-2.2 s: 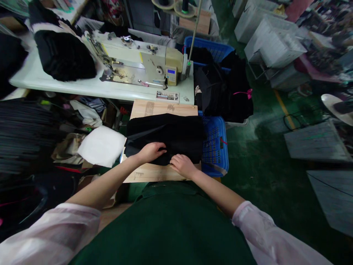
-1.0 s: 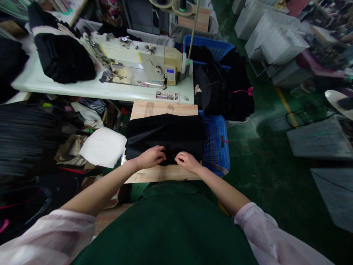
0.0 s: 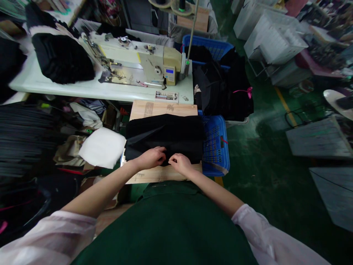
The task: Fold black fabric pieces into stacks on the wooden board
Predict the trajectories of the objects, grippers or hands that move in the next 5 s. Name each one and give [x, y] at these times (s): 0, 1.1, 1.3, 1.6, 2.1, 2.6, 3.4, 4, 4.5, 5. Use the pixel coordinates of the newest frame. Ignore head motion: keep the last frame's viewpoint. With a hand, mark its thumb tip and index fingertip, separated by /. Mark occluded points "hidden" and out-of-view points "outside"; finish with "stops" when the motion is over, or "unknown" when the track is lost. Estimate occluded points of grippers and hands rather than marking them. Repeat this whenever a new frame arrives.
left hand: [163, 160]/[164, 162] [162, 145]/[171, 145] [163, 130]/[175, 125] [165, 123]/[168, 117] [164, 161]/[165, 161] [163, 164]/[166, 161] [165, 156]/[165, 159] [163, 157]/[167, 155] [165, 129]/[166, 128] [165, 130]/[164, 128]
right hand: [170, 162]/[170, 163] [173, 166]/[167, 162] [173, 166]/[167, 162] [173, 164]/[170, 163] [174, 159]/[172, 158] [172, 160]/[172, 161] [172, 162]/[172, 162] [173, 159]/[171, 159] [203, 143]/[204, 143] [170, 166]/[168, 163]

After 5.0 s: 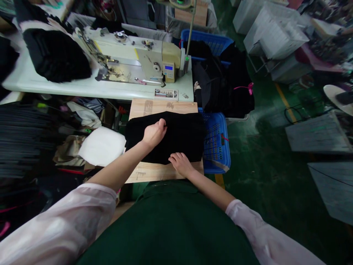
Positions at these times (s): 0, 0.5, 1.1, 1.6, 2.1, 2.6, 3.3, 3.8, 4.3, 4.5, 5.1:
left hand: [166, 128]/[165, 126] [163, 161]/[164, 161] [159, 155]/[163, 159] [164, 159]/[164, 162] [163, 162]/[163, 162] [163, 154]/[165, 155] [165, 121]/[167, 119] [164, 152]/[165, 152] [163, 147]/[163, 148] [158, 148]/[160, 150] [163, 159]/[164, 157]
right hand: [172, 164]/[169, 161] [173, 158]/[173, 161] [172, 162]/[171, 161] [173, 159]/[172, 162] [172, 160]/[172, 162] [171, 163]/[168, 160] [174, 161]/[172, 158] [176, 153]/[175, 152] [173, 160]/[175, 161] [175, 155]/[176, 158] [175, 153]/[176, 156]

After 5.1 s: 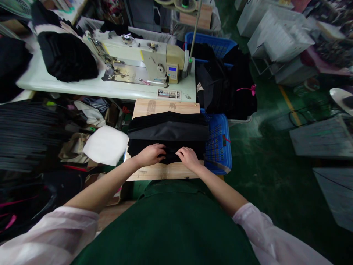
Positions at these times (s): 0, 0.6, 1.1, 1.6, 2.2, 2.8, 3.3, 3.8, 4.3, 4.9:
left hand: [164, 157]/[165, 156] [165, 155]/[163, 157] [165, 150]/[165, 151] [165, 150]/[165, 149] [163, 156]/[170, 155] [149, 134]/[152, 132] [167, 138]/[173, 135] [166, 146]/[170, 146] [167, 152]/[167, 154] [166, 150]/[164, 153]
right hand: [176, 153]/[177, 155] [172, 155]/[172, 156] [175, 154]/[175, 152] [174, 152]/[174, 152] [175, 160]/[172, 147] [186, 137]/[187, 137] [184, 130]/[185, 126] [173, 160]/[174, 160] [176, 152]/[176, 152] [172, 158]/[173, 160]

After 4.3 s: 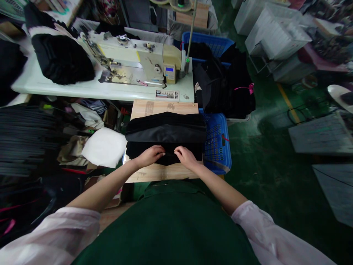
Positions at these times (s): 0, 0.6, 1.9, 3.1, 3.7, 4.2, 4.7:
stack of black fabric pieces: [166, 138] [166, 138] [166, 138] [158, 138] [159, 135] [162, 137] [161, 138]
left hand: [165, 154]/[166, 155] [165, 152]/[163, 155] [161, 127]/[163, 126] [162, 125]/[162, 125] [163, 160]/[160, 159] [167, 153]/[168, 155] [161, 156]/[166, 150]
right hand: [175, 153]/[175, 153] [171, 159]/[172, 161] [171, 162]/[168, 156] [167, 130]/[169, 118] [172, 155]/[168, 152] [171, 162]/[168, 158] [166, 156]/[165, 151]

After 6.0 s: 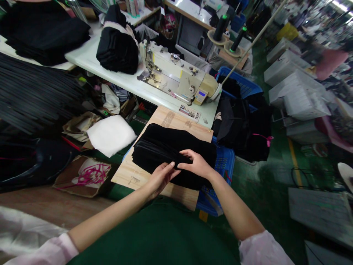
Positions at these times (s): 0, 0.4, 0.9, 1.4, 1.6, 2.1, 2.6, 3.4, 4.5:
left hand: [175, 164]/[171, 169] [174, 167]/[166, 172] [180, 161]/[181, 160] [177, 169]/[165, 173] [176, 171]/[165, 175] [173, 171]/[174, 174] [172, 172]/[174, 173] [174, 175]/[173, 173] [171, 177]/[167, 179]
right hand: [179, 163]/[179, 155] [183, 153]/[181, 157] [180, 158]/[180, 157] [184, 152]/[183, 152] [182, 156]/[180, 154] [173, 183]/[170, 180] [182, 138]/[186, 132] [178, 166]/[176, 163] [183, 156]/[181, 158]

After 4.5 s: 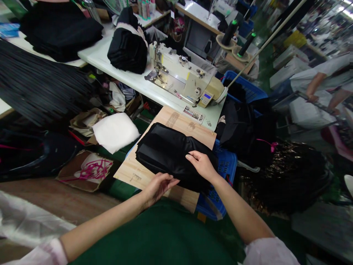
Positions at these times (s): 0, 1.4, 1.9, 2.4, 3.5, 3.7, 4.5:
left hand: [174, 177]/[170, 178] [173, 173]/[174, 174] [174, 170]/[169, 174] [174, 168]/[173, 171] [174, 172]/[170, 174] stops
right hand: [186, 156]/[185, 158] [178, 161]/[180, 155] [178, 161]/[179, 157] [184, 165]/[178, 165] [180, 165]/[180, 170] [186, 158]/[184, 161] [181, 172]/[179, 171]

